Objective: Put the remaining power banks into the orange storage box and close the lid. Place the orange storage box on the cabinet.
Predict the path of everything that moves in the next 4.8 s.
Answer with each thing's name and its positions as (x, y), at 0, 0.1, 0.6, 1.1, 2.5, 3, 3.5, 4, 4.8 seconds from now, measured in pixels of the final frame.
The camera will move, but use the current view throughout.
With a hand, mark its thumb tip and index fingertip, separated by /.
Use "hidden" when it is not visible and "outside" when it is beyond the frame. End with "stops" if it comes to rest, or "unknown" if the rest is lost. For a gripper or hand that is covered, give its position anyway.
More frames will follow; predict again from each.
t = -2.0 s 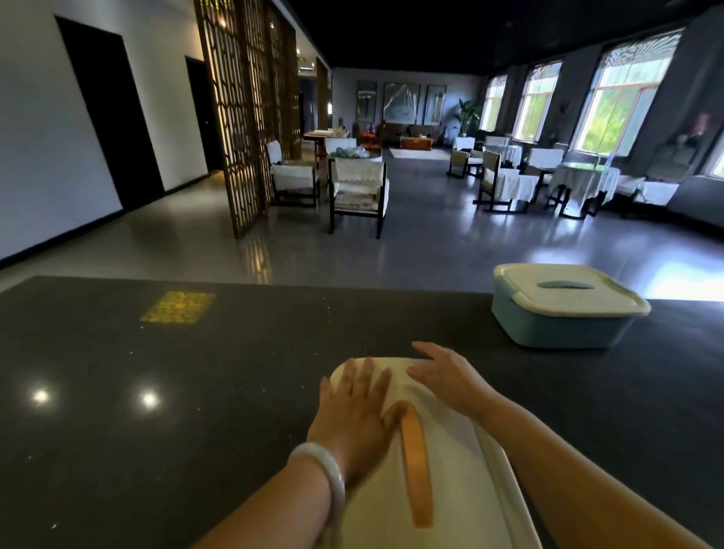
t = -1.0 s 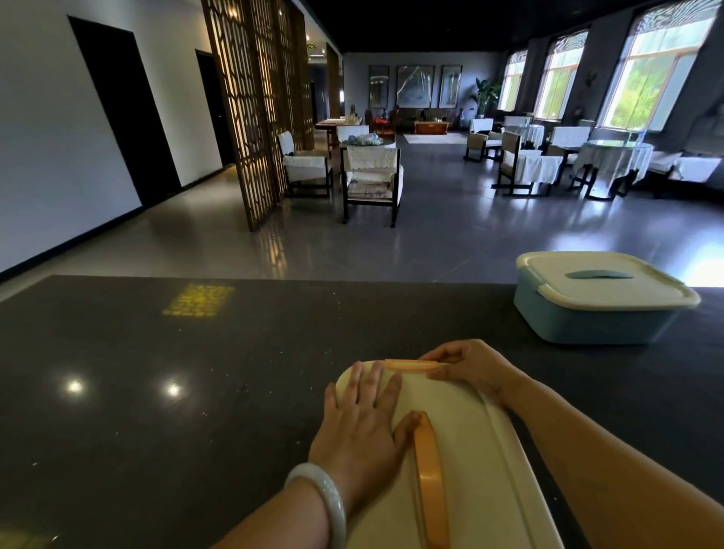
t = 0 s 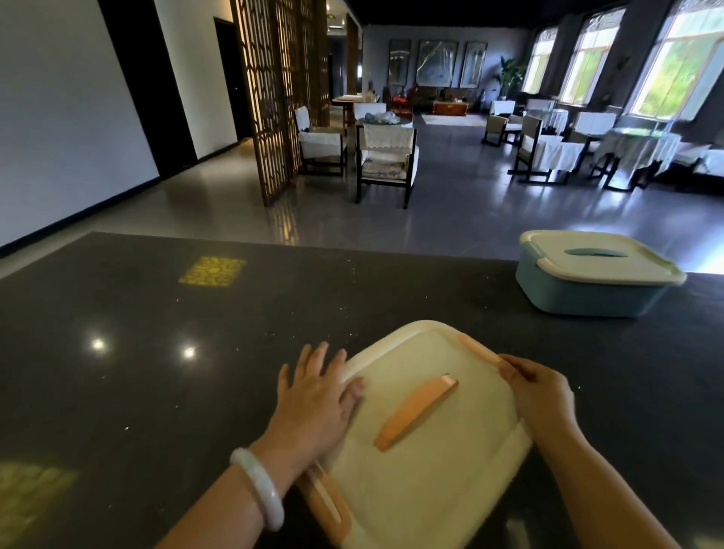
orange storage box with cream lid: (416, 436) (416, 441) (405, 454) (402, 458) hidden hidden hidden hidden hidden
left hand: (360, 376)/(345, 346) (335, 399)/(318, 365) (305, 413)/(312, 373) (286, 405)/(287, 443) outside outside unknown
right hand: (504, 365)/(498, 353) (513, 377)/(508, 363) (525, 458)/(530, 446) (509, 412)/(509, 443) unknown

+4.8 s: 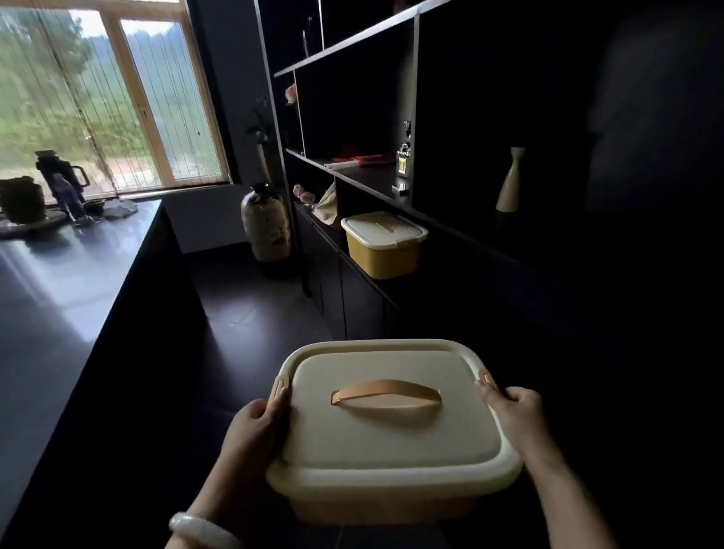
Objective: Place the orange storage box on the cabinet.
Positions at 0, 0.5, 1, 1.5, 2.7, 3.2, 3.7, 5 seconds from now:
orange storage box with cream lid: (390, 423) (422, 369) (447, 350) (462, 356) (474, 355) (475, 343) (476, 340) (471, 337)
left hand: (286, 378)/(277, 421) (353, 288)/(344, 314) (382, 243)/(372, 266) (406, 252)/(396, 269) (396, 273)/(401, 275) (395, 261)/(401, 269) stops
right hand: (475, 385)/(485, 408) (479, 322)/(488, 332) (465, 297)/(472, 317) (478, 299)/(494, 323) (482, 305)/(487, 324) (474, 300)/(491, 316) (476, 296)/(493, 312) (464, 293)/(488, 310)

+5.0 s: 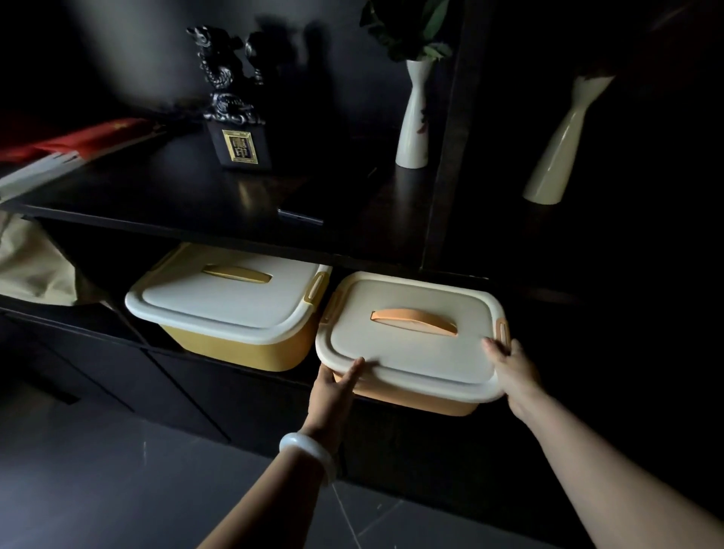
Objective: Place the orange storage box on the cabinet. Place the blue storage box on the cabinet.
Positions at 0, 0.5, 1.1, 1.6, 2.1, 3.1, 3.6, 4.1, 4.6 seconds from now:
orange storage box with cream lid: (412, 341) (432, 346) stops
left hand: (367, 357)/(354, 355) (435, 425)/(407, 391) outside unknown
right hand: (484, 338)/(510, 337) (534, 388)/(537, 377) outside unknown

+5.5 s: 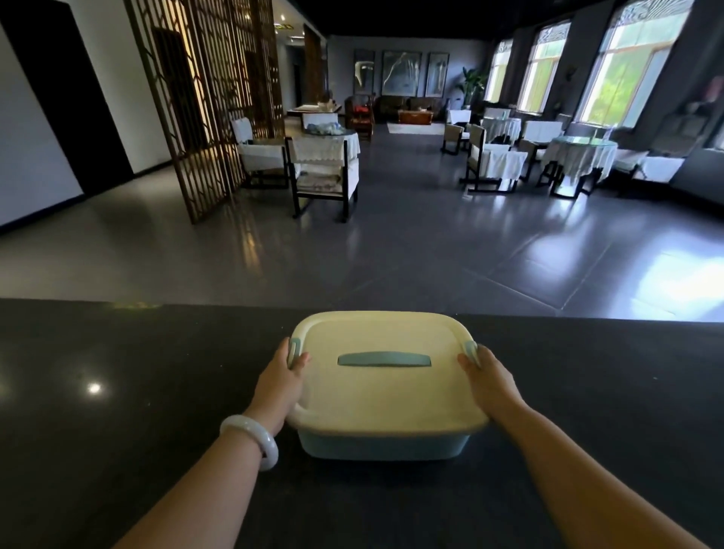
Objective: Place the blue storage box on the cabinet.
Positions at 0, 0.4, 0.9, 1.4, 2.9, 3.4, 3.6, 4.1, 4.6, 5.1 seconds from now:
blue storage box with cream lid: (385, 381) (423, 487) outside outside hidden hidden hidden hidden hidden hidden
left hand: (306, 350)/(287, 336) (321, 458)/(288, 430) (457, 534)/(407, 490) outside unknown
right hand: (462, 352)/(471, 348) (544, 476)/(552, 448) outside unknown

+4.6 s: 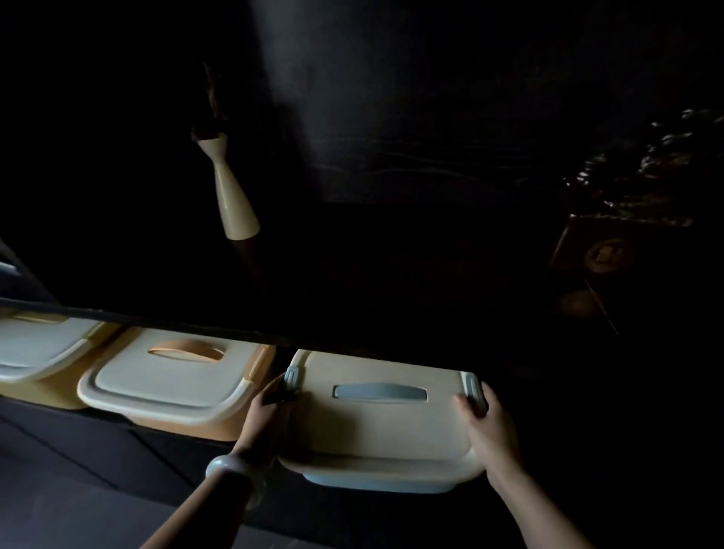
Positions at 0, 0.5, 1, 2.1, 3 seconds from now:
blue storage box with cream lid: (381, 418) (371, 408) (360, 404) stops
left hand: (304, 399)/(307, 380) (315, 438)/(289, 425) (325, 435)/(290, 409) stops
right hand: (454, 397)/(474, 386) (450, 391)/(472, 379) (439, 390)/(461, 379) stops

